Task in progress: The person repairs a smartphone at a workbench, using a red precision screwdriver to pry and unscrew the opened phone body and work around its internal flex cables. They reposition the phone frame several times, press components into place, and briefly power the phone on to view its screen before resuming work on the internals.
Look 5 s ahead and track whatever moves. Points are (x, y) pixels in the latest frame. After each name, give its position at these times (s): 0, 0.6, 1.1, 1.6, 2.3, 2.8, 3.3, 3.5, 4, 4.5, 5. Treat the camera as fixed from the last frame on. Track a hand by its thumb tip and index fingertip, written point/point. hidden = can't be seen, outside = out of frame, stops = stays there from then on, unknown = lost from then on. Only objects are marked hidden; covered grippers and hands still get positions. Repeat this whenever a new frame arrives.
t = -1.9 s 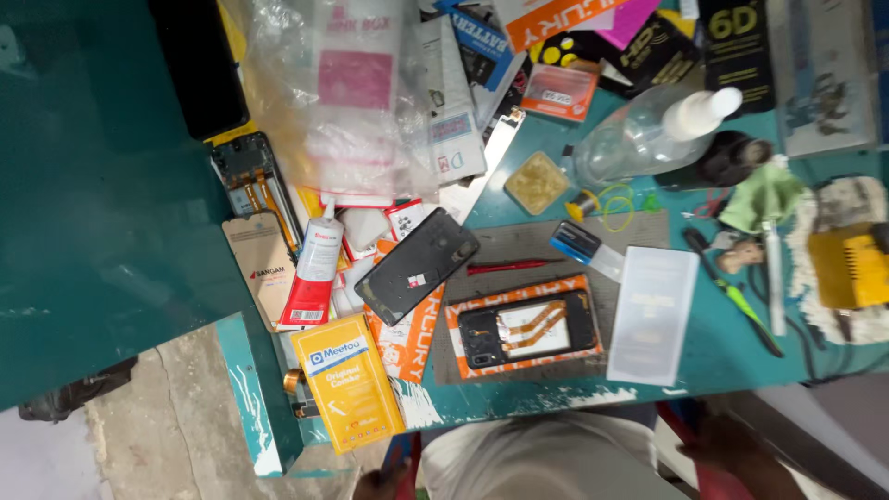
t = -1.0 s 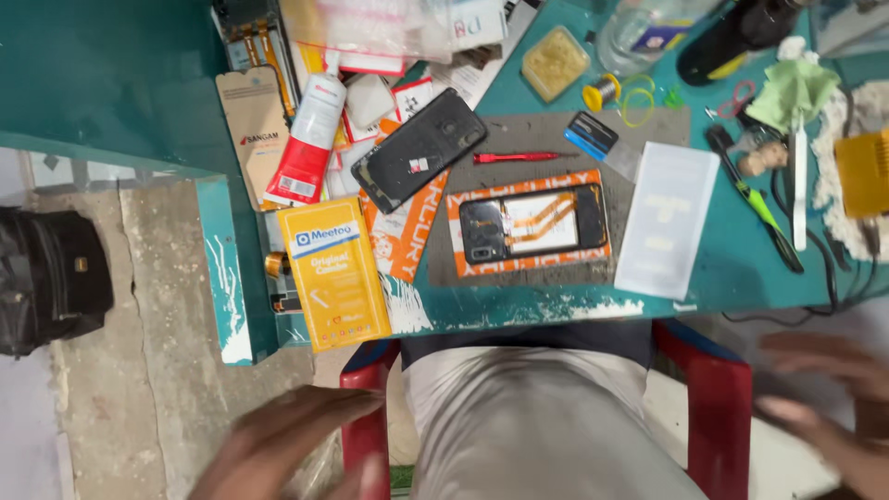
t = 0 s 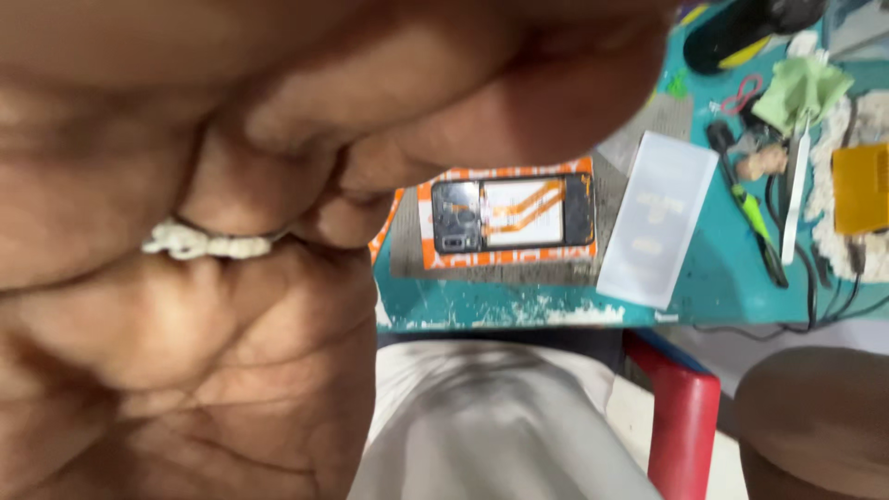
red precision screwdriver: (512, 134) (512, 134) (498, 136) (654, 175) (630, 189) (623, 189) (576, 165) (478, 182) (533, 165) (627, 233) (590, 248)
left hand: (474, 273)/(444, 166) (378, 238)/(278, 152) (346, 163)/(343, 154) (368, 150)/(360, 142) (354, 135)/(348, 132) (344, 136)/(331, 134) (381, 212)/(360, 177) (382, 230)/(360, 178) (425, 253)/(394, 192) (459, 266)/(421, 209) (465, 266)/(428, 213)
right hand: (762, 273)/(770, 232) (688, 194)/(699, 172) (521, 144)/(514, 130) (619, 204)/(651, 183) (592, 208)/(624, 184) (587, 207)/(618, 186) (564, 200)/(572, 165) (491, 271)/(485, 154) (531, 215)/(524, 136) (585, 236)/(594, 201) (555, 247)/(585, 227)

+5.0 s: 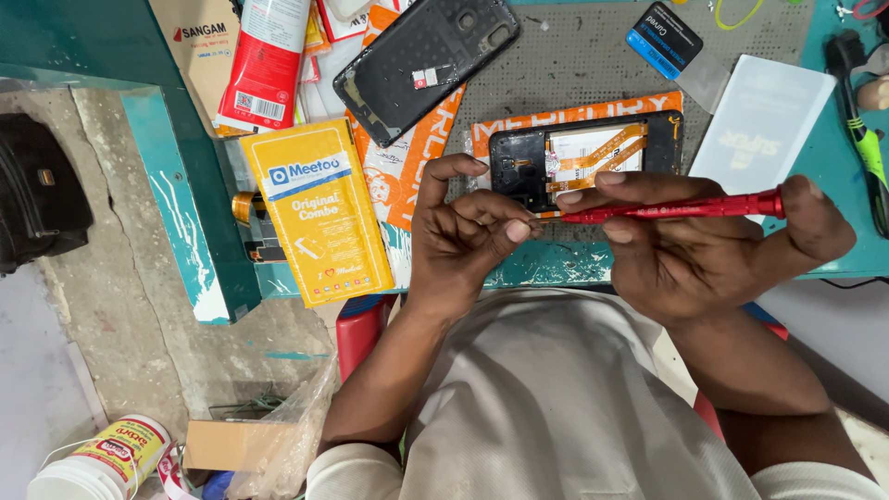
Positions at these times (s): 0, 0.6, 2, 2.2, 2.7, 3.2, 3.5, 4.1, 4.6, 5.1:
red precision screwdriver: (667, 211) (642, 218) (727, 75) (724, 73) (711, 79) (721, 81) (735, 72) (799, 86) (793, 83) (714, 154)
left hand: (520, 225)/(481, 168) (514, 214)/(475, 165) (513, 84)/(517, 69) (569, 137)/(578, 116) (577, 147)/(593, 102) (535, 112)/(535, 116) (575, 71)/(561, 63) (521, 82)/(519, 70) (532, 83)/(526, 78) (530, 205)/(504, 137)
right hand: (624, 207)/(662, 185) (596, 228)/(629, 181) (718, 70)/(817, 32) (717, 68)/(823, 22) (715, 65)/(806, 22) (741, 64)/(809, 27) (750, 66)/(831, 33) (815, 83)/(854, 78) (799, 81)/outside (682, 165)/(725, 196)

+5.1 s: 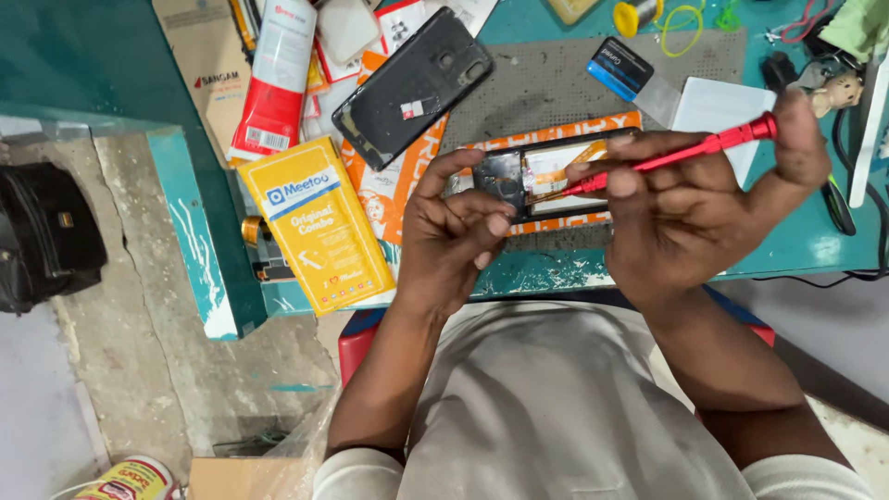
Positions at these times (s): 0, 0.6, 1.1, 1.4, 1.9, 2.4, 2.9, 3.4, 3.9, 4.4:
red precision screwdriver: (656, 162) (640, 190) (586, 155) (543, 134) (491, 144) (482, 149) (475, 146) (470, 148) hidden hidden
left hand: (501, 217)/(475, 157) (500, 219)/(462, 155) (495, 195)/(445, 151) (483, 178)/(437, 144) (467, 191)/(425, 140) (480, 195)/(419, 144) (586, 251)/(553, 196) (619, 283)/(585, 192) stops
right hand: (629, 173)/(670, 199) (599, 192)/(631, 205) (544, 184)/(667, 104) (517, 168)/(572, 89) (480, 163)/(502, 127) (475, 166)/(487, 132) (486, 169)/(488, 131) (466, 167)/(468, 131) (472, 164)/(479, 137) (463, 166)/(464, 138)

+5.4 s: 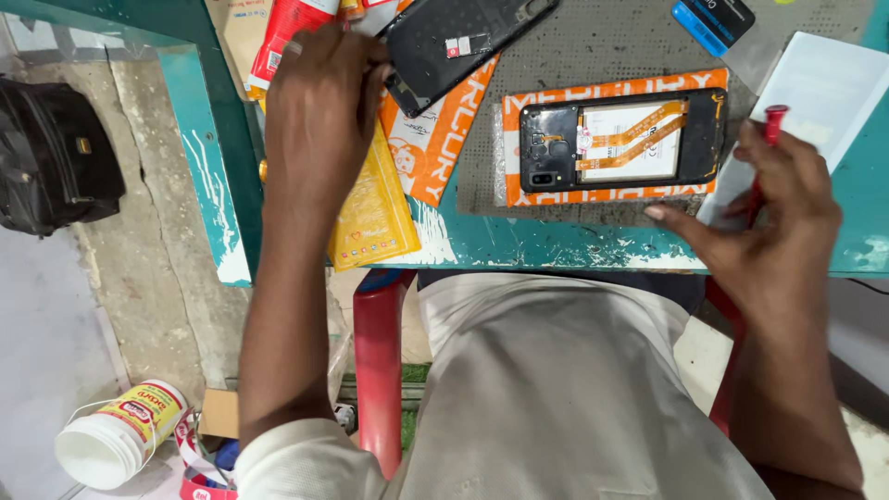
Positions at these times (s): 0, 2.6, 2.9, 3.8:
red precision screwdriver: (761, 174) (701, 168) stops
right hand: (661, 213)/(745, 130) (627, 206)/(690, 125) stops

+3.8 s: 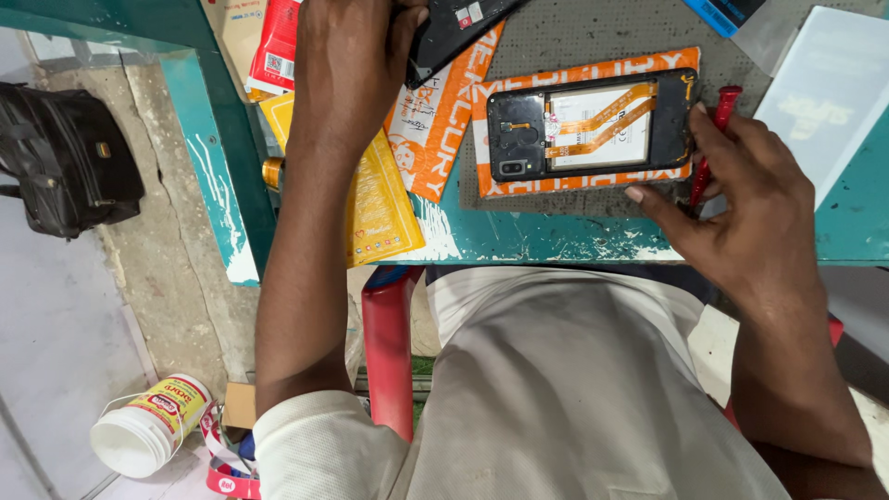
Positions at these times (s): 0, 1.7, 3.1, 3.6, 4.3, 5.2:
red precision screwdriver: (710, 150) (719, 145) (775, 262) (807, 195) (732, 182) (738, 185)
left hand: (412, 16)/outside (440, 23)/(424, 15) (619, 286)/(580, 264) (654, 189)/(630, 161) (670, 191)/(663, 140) (637, 184)/(638, 99)
right hand: (634, 196)/(699, 114) (659, 188)/(714, 110) (752, 268)/outside (728, 207)/outside (702, 190)/(794, 171) (703, 193)/(786, 178)

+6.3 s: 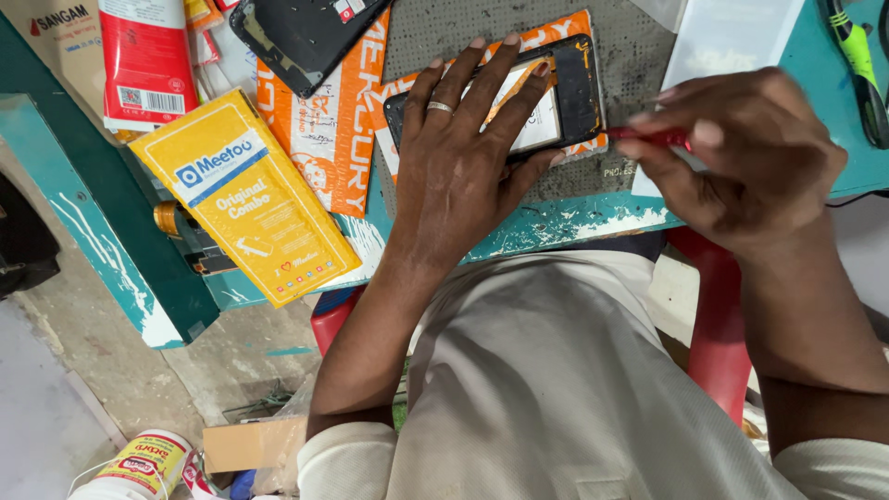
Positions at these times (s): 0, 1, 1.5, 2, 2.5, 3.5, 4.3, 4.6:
red precision screwdriver: (650, 136) (675, 147) (678, 152) (698, 165) (722, 171) (711, 166) (711, 163) (713, 157)
left hand: (560, 156)/(544, 65) (562, 148)/(547, 60) (564, 150)/(549, 66) (561, 157)/(548, 67) (397, 106)/outside (300, 68)/(267, 28) outside outside
right hand: (626, 157)/(692, 125) (662, 161)/(692, 147) (671, 168)/(712, 163) (694, 171)/(704, 179) (723, 199)/(732, 204) (728, 198)/(729, 205) (732, 190)/(728, 200) (731, 174)/(724, 185)

